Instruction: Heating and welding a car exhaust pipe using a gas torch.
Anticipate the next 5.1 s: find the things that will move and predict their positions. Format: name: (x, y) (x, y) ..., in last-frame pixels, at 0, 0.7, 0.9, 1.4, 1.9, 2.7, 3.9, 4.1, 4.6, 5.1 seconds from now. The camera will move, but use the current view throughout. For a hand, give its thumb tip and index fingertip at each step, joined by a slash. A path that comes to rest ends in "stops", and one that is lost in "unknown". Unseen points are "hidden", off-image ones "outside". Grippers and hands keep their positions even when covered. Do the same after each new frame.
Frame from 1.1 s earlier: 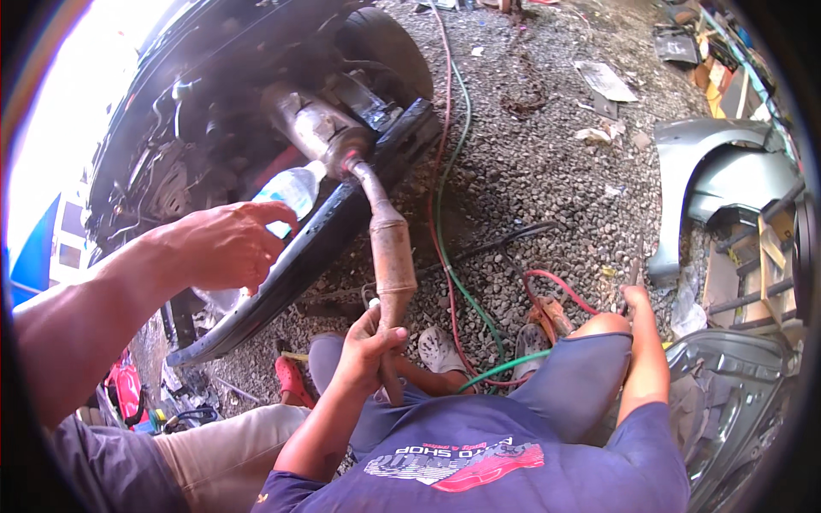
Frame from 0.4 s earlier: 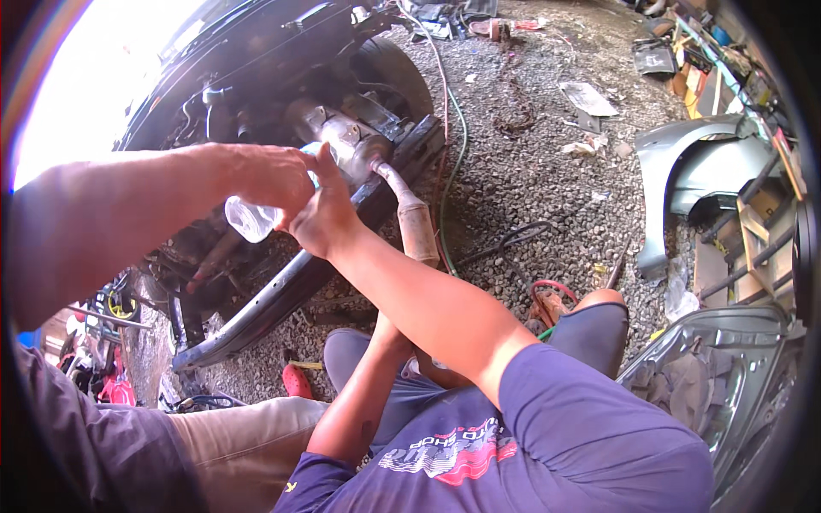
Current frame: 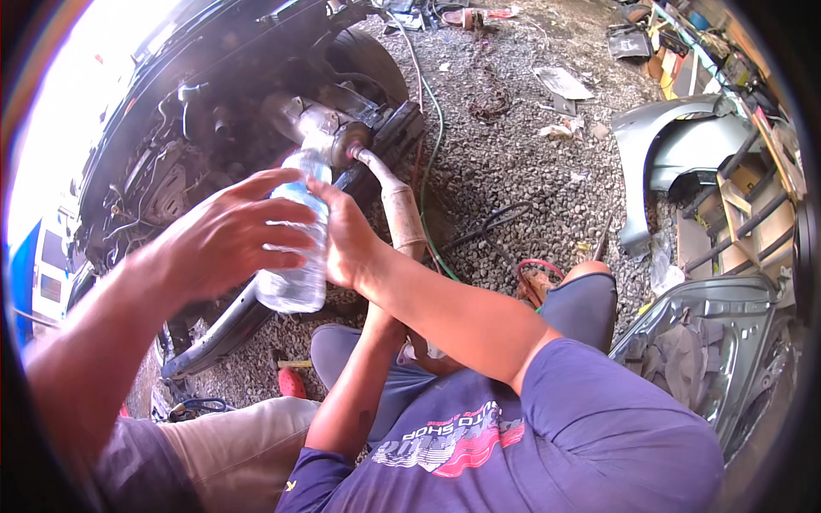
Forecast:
clear plastic water bottle: (296, 233) (369, 257) (370, 262) (372, 257) (369, 263) (371, 267) (375, 267) (374, 272) (385, 273) (392, 286)
rusty exhaust pipe with catalytic converter: (399, 203) (401, 198) (400, 198) (401, 196) (401, 197) (400, 198) (401, 198) (397, 200) (397, 211) (391, 230)
left hand: (394, 261)/(399, 251) (405, 260)/(411, 251) (405, 260)/(411, 251) (406, 256)/(411, 246) (404, 258)/(408, 248) (402, 265)/(404, 254) (408, 267)/(408, 254) (407, 277)/(407, 265) (423, 294)/(421, 282) (426, 307)/(422, 296)
right hand: (314, 178)/(280, 195) (367, 197)/(342, 220) (366, 206)/(341, 230) (364, 206)/(343, 218) (366, 205)/(342, 225) (363, 214)/(341, 235) (369, 207)/(348, 220) (371, 217)/(347, 233) (383, 213)/(357, 237) (392, 223)/(366, 250)

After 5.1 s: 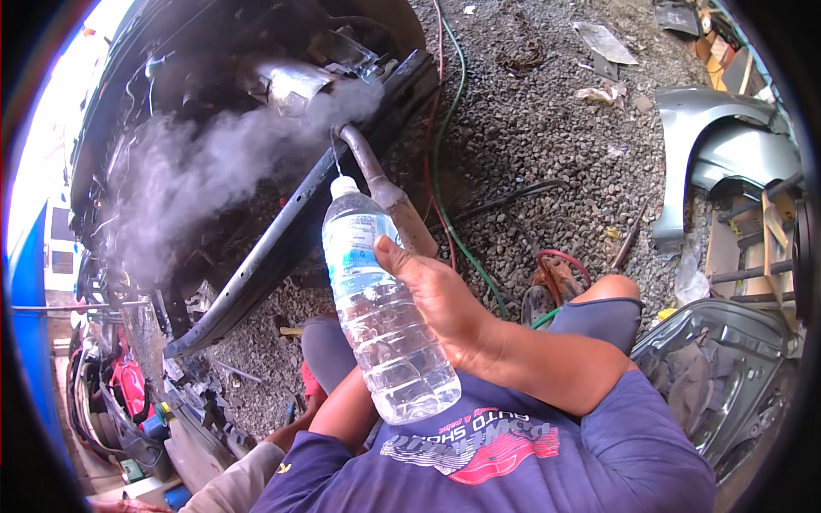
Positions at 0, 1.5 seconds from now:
clear plastic water bottle: (382, 305) (412, 306)
left hand: (430, 304)/(427, 287) (476, 247)/(466, 231)
right hand: (380, 237)/(348, 267) (418, 229)/(381, 256)

